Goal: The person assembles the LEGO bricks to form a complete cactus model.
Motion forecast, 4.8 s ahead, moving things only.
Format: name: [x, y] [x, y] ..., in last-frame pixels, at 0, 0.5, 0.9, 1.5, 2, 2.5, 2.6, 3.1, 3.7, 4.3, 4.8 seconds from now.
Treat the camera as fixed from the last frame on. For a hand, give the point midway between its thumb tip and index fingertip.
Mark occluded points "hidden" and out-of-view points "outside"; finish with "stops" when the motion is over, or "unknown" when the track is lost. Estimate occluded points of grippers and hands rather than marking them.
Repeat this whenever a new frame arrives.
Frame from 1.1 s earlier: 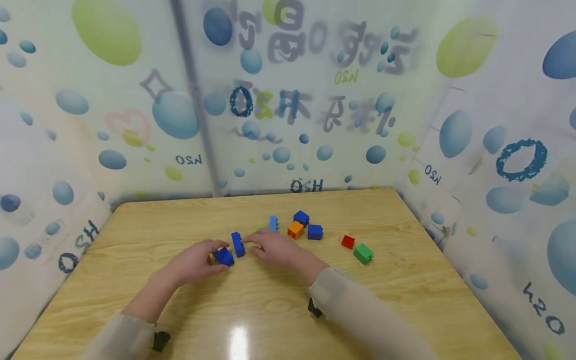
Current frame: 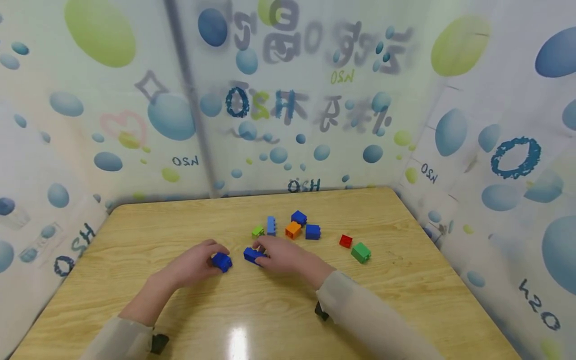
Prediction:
dark blue square brick: [221, 262] [237, 261] [257, 260] [281, 264] [283, 265] [284, 268] stops
long dark blue brick: [254, 256] [278, 262] [297, 256] [308, 253] [306, 252] [294, 257] [293, 257] stops
left hand: [221, 265] [235, 265] [252, 263] [276, 268] [278, 266] [277, 265] [277, 265] [276, 265] [276, 265] [276, 260] [276, 260]
right hand: [249, 256] [276, 265] [294, 260] [306, 256] [302, 251] [288, 258] [287, 258] stops

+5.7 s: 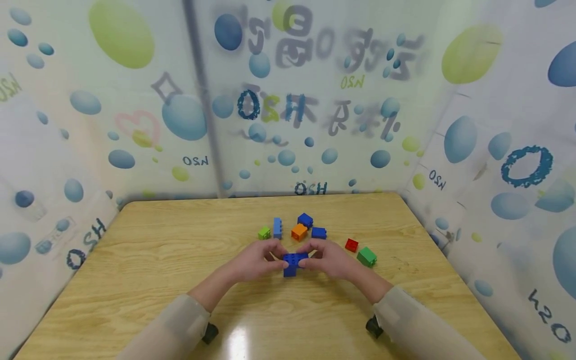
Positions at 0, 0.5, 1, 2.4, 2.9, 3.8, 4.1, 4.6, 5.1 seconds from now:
lime green brick: [265, 233] [265, 233] [265, 233] [265, 233] [265, 233] [260, 237] [256, 240] [260, 241] [275, 247]
left hand: [282, 261] [282, 261] [282, 261] [275, 257] [255, 236] [257, 239] [254, 242] [256, 243] [275, 248]

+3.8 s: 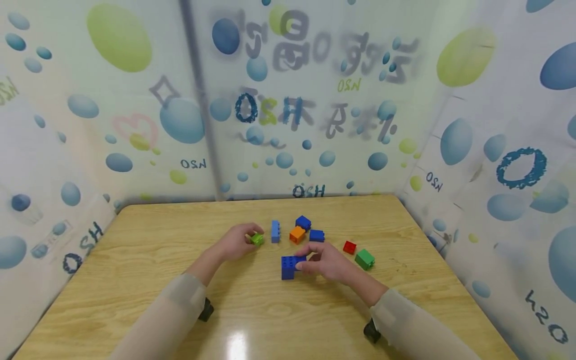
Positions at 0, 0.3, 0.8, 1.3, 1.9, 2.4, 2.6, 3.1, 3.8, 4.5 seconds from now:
lime green brick: [257, 239] [254, 243] [258, 243] [273, 249] [286, 255] stops
left hand: [255, 241] [252, 245] [254, 245] [273, 250] [285, 254] [286, 257] stops

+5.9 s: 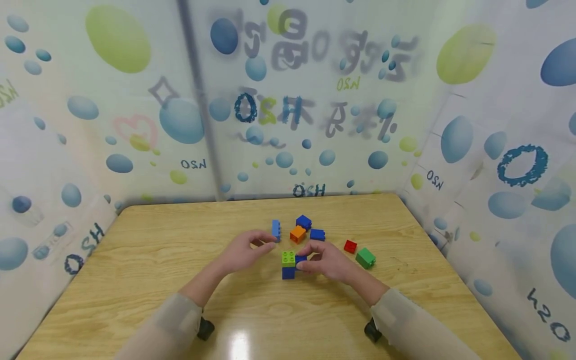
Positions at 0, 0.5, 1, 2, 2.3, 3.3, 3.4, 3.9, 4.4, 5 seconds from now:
long light blue brick: [276, 231] [276, 231] [273, 234] [256, 232] [256, 234] [259, 235] [261, 236] [271, 242] [279, 251] [281, 253]
left hand: [271, 243] [272, 228] [274, 230] [256, 231] [256, 231] [265, 234] [267, 234] [277, 241] [285, 250] [287, 252]

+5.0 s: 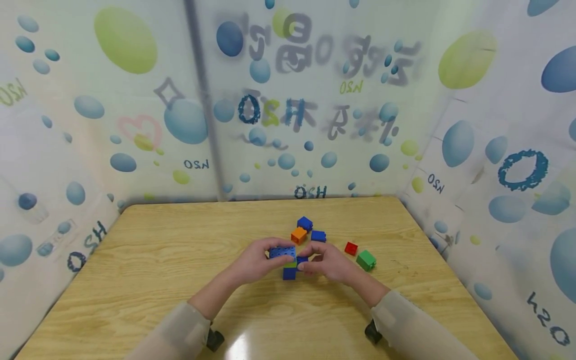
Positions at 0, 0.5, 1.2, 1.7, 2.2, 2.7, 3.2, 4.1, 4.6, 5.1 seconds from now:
left hand: [289, 252] [289, 253] [290, 254] [290, 255] [290, 255] [290, 255] [290, 256] [290, 254] [280, 240] [277, 226]

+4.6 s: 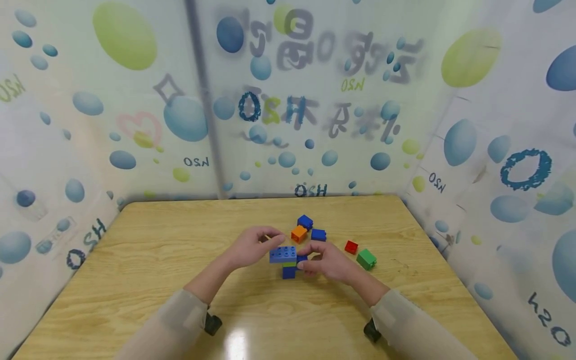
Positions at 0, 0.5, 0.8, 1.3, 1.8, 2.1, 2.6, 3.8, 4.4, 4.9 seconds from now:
orange brick: [299, 234] [299, 234] [299, 234] [300, 233] [296, 231] [293, 231] [282, 223] [265, 236] [268, 245] [270, 247]
left hand: [280, 239] [277, 224] [285, 225] [294, 231] [293, 231] [292, 231] [279, 224] [265, 233] [268, 244] [271, 242]

